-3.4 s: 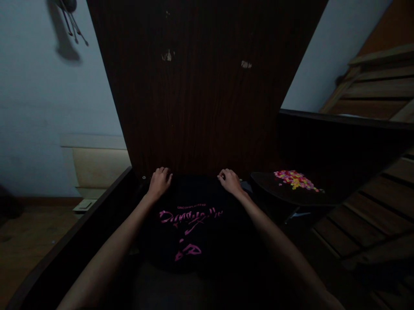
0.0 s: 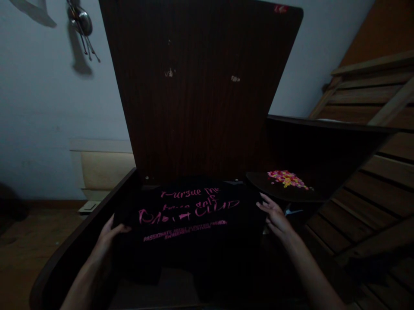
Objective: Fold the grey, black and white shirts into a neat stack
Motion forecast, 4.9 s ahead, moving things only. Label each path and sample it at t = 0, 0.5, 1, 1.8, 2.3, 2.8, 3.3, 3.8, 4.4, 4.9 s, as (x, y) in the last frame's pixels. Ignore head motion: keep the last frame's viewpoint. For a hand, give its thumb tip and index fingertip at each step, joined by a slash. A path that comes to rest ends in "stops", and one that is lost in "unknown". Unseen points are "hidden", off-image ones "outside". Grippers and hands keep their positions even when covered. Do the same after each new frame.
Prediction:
black T-shirt with pink lettering: (189, 226) (191, 244) (190, 245) (190, 241) stops
left hand: (131, 225)/(131, 211) (127, 214)/(126, 227) unknown
right hand: (253, 205)/(253, 193) (246, 199)/(244, 197) (167, 210)/(164, 197) (164, 216)/(161, 215) (163, 219)/(158, 203) (159, 222)/(146, 203) (169, 200)/(161, 197) (171, 187)/(172, 184) (177, 208)/(172, 201) (243, 219)/(252, 232)

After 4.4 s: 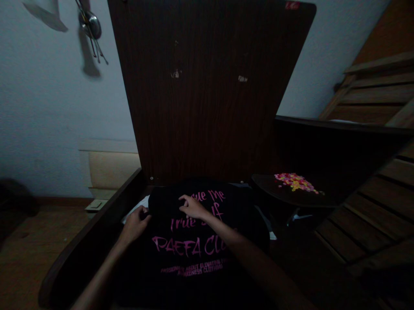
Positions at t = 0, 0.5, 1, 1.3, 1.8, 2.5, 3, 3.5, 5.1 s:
black T-shirt with pink lettering: (195, 245) (196, 245) (197, 246) (198, 240) (194, 260) (194, 257) stops
left hand: (149, 215)/(147, 215) (151, 220)/(150, 219) (153, 218)/(153, 223) (142, 212)/(143, 212) (139, 235)/(135, 235) (171, 186)/(172, 188) (170, 190)/(171, 189) (169, 182)/(167, 183) (150, 238)/(141, 239)
right hand: (181, 209)/(176, 202) (249, 223)/(258, 237) (256, 241)/(255, 240) (273, 231)/(267, 226) (281, 265)/(279, 266) (232, 186)/(231, 188) (231, 185)/(230, 186) (235, 183)/(232, 179) (261, 236)/(270, 241)

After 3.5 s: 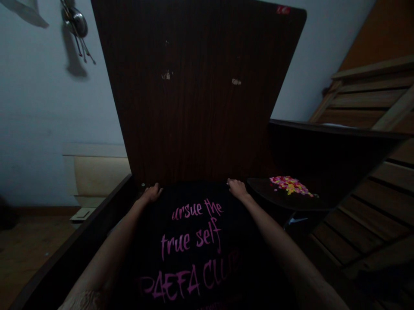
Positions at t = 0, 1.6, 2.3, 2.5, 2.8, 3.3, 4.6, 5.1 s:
black T-shirt with pink lettering: (191, 267) (191, 272) (191, 276) (188, 275) (185, 286) (190, 284) (194, 278) (195, 278)
left hand: (162, 188)/(160, 189) (139, 253)/(130, 255) (129, 247)/(122, 247) (117, 242)/(115, 247) (113, 250)/(111, 252) (203, 211)/(205, 207) (229, 203)/(220, 202) (214, 196)/(209, 189)
right hand: (230, 188)/(228, 183) (259, 244)/(267, 249) (267, 281)/(260, 266) (269, 284)/(260, 267) (265, 269)/(265, 272) (245, 202)/(249, 203) (240, 227)/(231, 207) (242, 213)/(241, 218)

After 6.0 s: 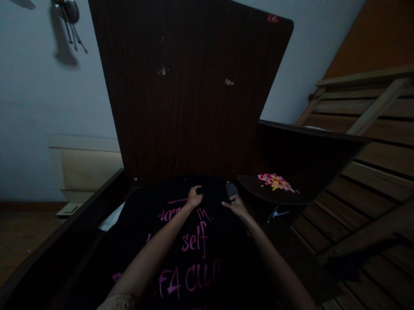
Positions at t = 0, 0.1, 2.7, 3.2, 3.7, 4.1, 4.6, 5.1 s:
left hand: (201, 197)/(202, 187) (200, 198)/(201, 189) (143, 178)/(140, 176) (145, 176)/(138, 179) (148, 175)/(146, 175) (157, 178)/(155, 178) (180, 182)/(178, 184) (186, 187)/(188, 184)

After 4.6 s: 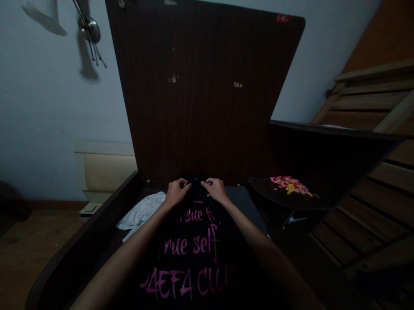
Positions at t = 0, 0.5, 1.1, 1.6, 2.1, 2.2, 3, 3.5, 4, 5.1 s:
black T-shirt with pink lettering: (191, 267) (194, 268) (193, 268) (193, 270) (193, 271) (193, 271) (185, 272) (185, 268) (183, 260) (194, 211)
left hand: (190, 184)/(189, 186) (197, 189)/(198, 186) (195, 185)/(197, 180) (194, 190)/(193, 182) (225, 227)/(218, 225) (220, 223)/(218, 223) (201, 228)/(197, 212) (193, 224)/(197, 215) (174, 221)/(180, 214) (179, 176)/(185, 168)
right hand: (202, 182)/(204, 188) (199, 187)/(197, 191) (198, 185)/(196, 176) (197, 182)/(193, 179) (196, 176)/(195, 173) (197, 176)/(196, 173) (201, 174)/(202, 173) (202, 174)/(204, 173) (204, 174)/(205, 174) (242, 146)/(242, 147)

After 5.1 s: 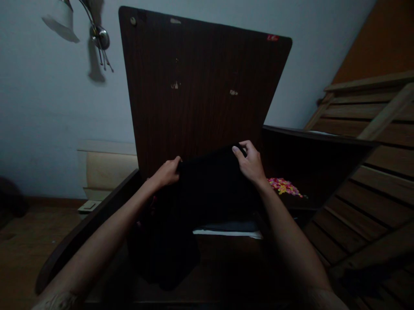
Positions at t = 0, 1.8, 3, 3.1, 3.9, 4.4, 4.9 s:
black T-shirt with pink lettering: (191, 205) (192, 209) (189, 221) (187, 221) (182, 217) (186, 220) (185, 220)
right hand: (234, 147)/(235, 148) (258, 172)/(260, 175) (239, 198)/(242, 199) (239, 198)/(242, 199) (239, 199)/(241, 199) (238, 198)/(241, 198) (191, 196)/(189, 192)

